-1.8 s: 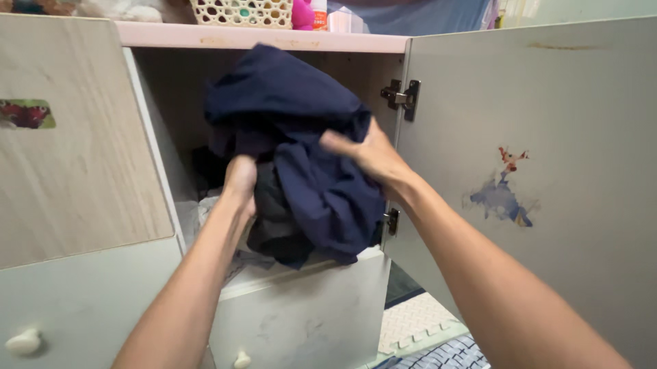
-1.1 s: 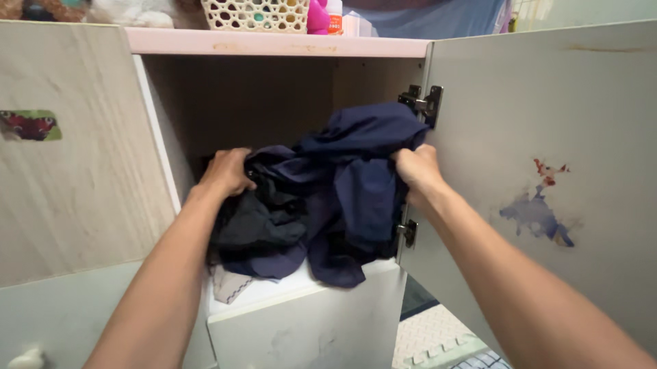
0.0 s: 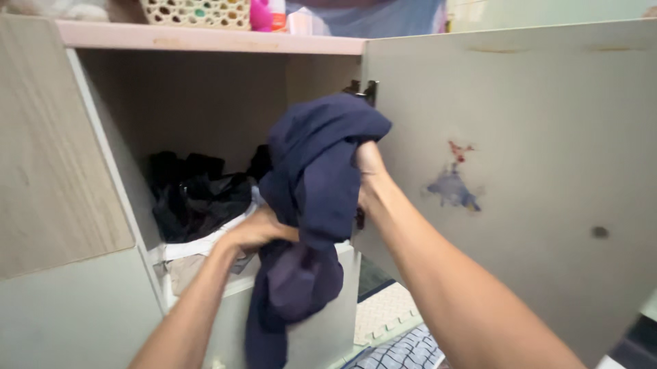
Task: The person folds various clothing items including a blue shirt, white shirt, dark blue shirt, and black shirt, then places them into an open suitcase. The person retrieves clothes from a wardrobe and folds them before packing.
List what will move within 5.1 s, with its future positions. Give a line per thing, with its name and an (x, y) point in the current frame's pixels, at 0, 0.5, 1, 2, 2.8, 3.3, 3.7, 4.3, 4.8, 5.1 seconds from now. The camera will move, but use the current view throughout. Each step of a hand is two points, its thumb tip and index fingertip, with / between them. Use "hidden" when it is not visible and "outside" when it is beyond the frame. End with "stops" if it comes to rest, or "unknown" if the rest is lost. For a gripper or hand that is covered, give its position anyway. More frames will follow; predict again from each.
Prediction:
navy blue jacket: (313, 200) (437, 237) outside outside outside outside outside outside outside outside
left hand: (300, 238)/(305, 207) (392, 275)/(379, 236) outside outside outside outside outside outside outside outside
right hand: (341, 112)/(316, 118) (556, 168)/(526, 140) outside outside outside outside outside outside outside outside

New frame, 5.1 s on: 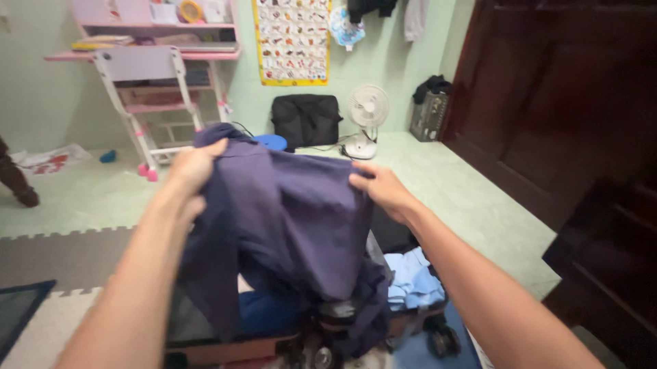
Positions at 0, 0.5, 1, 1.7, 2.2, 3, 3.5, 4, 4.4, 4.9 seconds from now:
navy blue jacket: (282, 231) (301, 244) (316, 236) (297, 250) (288, 274) (280, 256) (282, 250) (288, 247) (295, 263) (299, 266)
left hand: (223, 140)/(232, 149) (283, 126)/(313, 138) (286, 183)/(298, 181) (263, 143)/(281, 149) (235, 236)/(215, 214) (255, 203)/(243, 186) (208, 192)/(208, 178) (221, 201)/(214, 202) (231, 256)/(239, 200) (231, 189)/(240, 197)
right hand: (349, 180)/(349, 166) (327, 160)/(317, 155) (352, 129)/(340, 142) (344, 269)/(339, 239) (328, 184)/(328, 178) (360, 138)/(348, 127) (370, 136)/(362, 127) (380, 123)/(386, 126) (403, 138)/(412, 145) (371, 168)/(369, 180)

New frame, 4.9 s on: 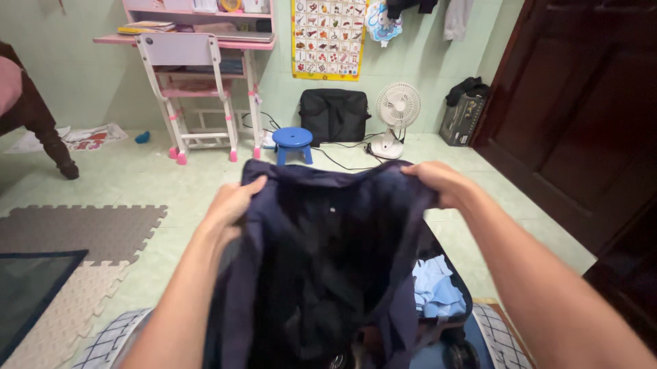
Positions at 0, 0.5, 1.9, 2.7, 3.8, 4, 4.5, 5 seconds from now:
navy blue jacket: (323, 261) (317, 271) (360, 246) (336, 242) (356, 252) (360, 261) (359, 227) (376, 240)
left hand: (263, 179)/(271, 187) (367, 222)/(366, 191) (318, 286)/(300, 253) (223, 292)/(238, 280) (368, 280)/(364, 278) (367, 278)/(361, 276) (275, 210)/(268, 218) (230, 264)/(228, 252)
right hand: (404, 168)/(401, 180) (337, 184)/(339, 190) (409, 113)/(396, 106) (370, 132)/(353, 138) (376, 172)/(359, 175) (386, 180)/(372, 185) (434, 115)/(415, 117) (458, 112)/(457, 111)

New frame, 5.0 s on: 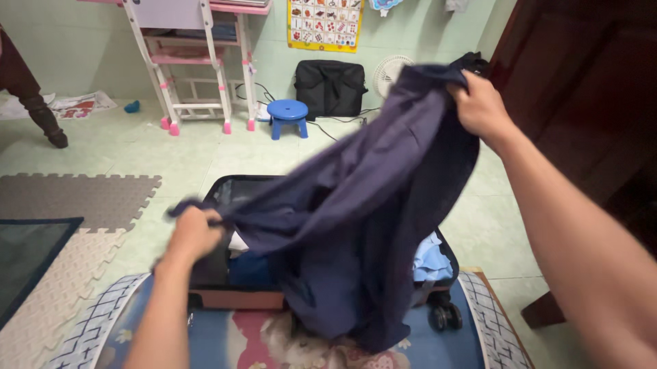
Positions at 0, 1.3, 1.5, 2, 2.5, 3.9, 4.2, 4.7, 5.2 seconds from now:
navy blue jacket: (364, 210) (365, 245) (365, 251) (369, 248) (370, 221) (355, 77) (356, 107) (346, 242) (354, 268)
left hand: (222, 231)/(220, 219) (164, 293)/(175, 266) (168, 306)/(182, 264) (168, 279)/(175, 263) (100, 244)/(110, 230) (138, 119)/(116, 111) (126, 154)/(110, 148) (115, 236)/(101, 242) (265, 173)/(263, 170)
right hand: (450, 86)/(449, 85) (460, 161)/(461, 156) (457, 163)/(458, 161) (459, 159)/(457, 160) (490, 136)/(482, 144) unknown

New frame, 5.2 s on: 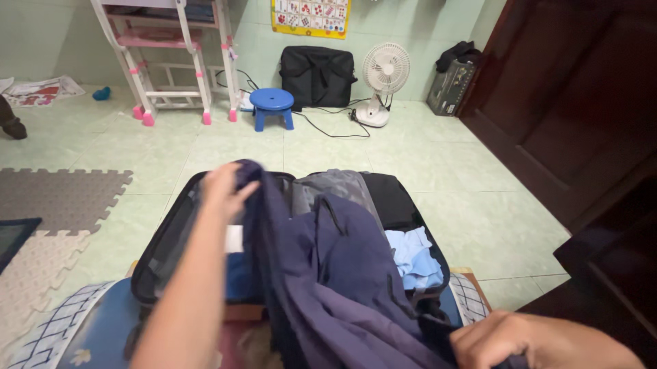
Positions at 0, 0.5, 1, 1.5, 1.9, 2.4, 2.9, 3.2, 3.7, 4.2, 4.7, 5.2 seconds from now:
navy blue jacket: (334, 282) (355, 287) (344, 251) (320, 267) (326, 268) (325, 268) (321, 264) (318, 254) (321, 164) (319, 249) (322, 257) (323, 253)
left hand: (238, 167)/(236, 164) (342, 228)/(337, 219) (324, 265)/(338, 273) (282, 253)/(304, 260) (300, 273)/(282, 267) (308, 244)/(263, 237) (296, 243)/(298, 250) (292, 221)/(302, 227) (298, 174)/(299, 162) (286, 238)/(284, 251) (303, 249)/(317, 231) (317, 286)/(316, 237)
right hand: outside (432, 305)/(426, 290) (352, 166)/(353, 162) (303, 222)/(315, 203) (313, 232)/(321, 216) (337, 227)/(360, 210) (338, 219)/(330, 234) (342, 206)/(324, 220) (348, 165)/(338, 162) (351, 230)/(344, 246) (350, 241)/(360, 224) (338, 235)/(337, 235)

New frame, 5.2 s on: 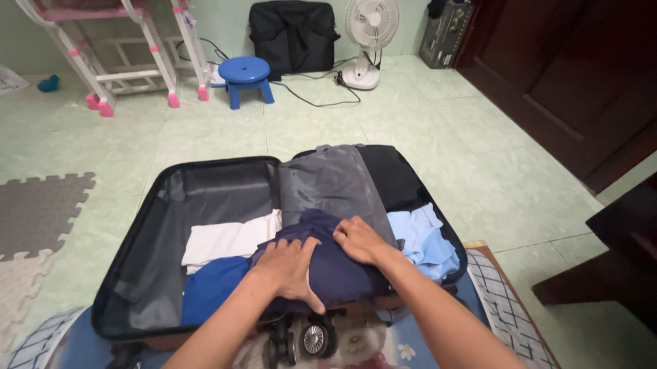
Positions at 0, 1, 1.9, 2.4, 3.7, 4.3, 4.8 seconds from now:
navy blue jacket: (323, 261) (326, 238) (310, 222) (243, 205) (163, 266) (160, 275) (157, 274)
left hand: (320, 310)/(313, 244) (296, 234)/(279, 235) (291, 213)/(284, 209) (238, 173)/(252, 186) (156, 296)/(159, 231) (124, 286)/(133, 276) (116, 286)/(122, 278)
right hand: (338, 235)/(337, 233) (323, 238)/(325, 214) (316, 225)/(314, 221) (256, 182)/(243, 203) (177, 262)/(197, 247) (189, 293)/(169, 242) (189, 292)/(169, 241)

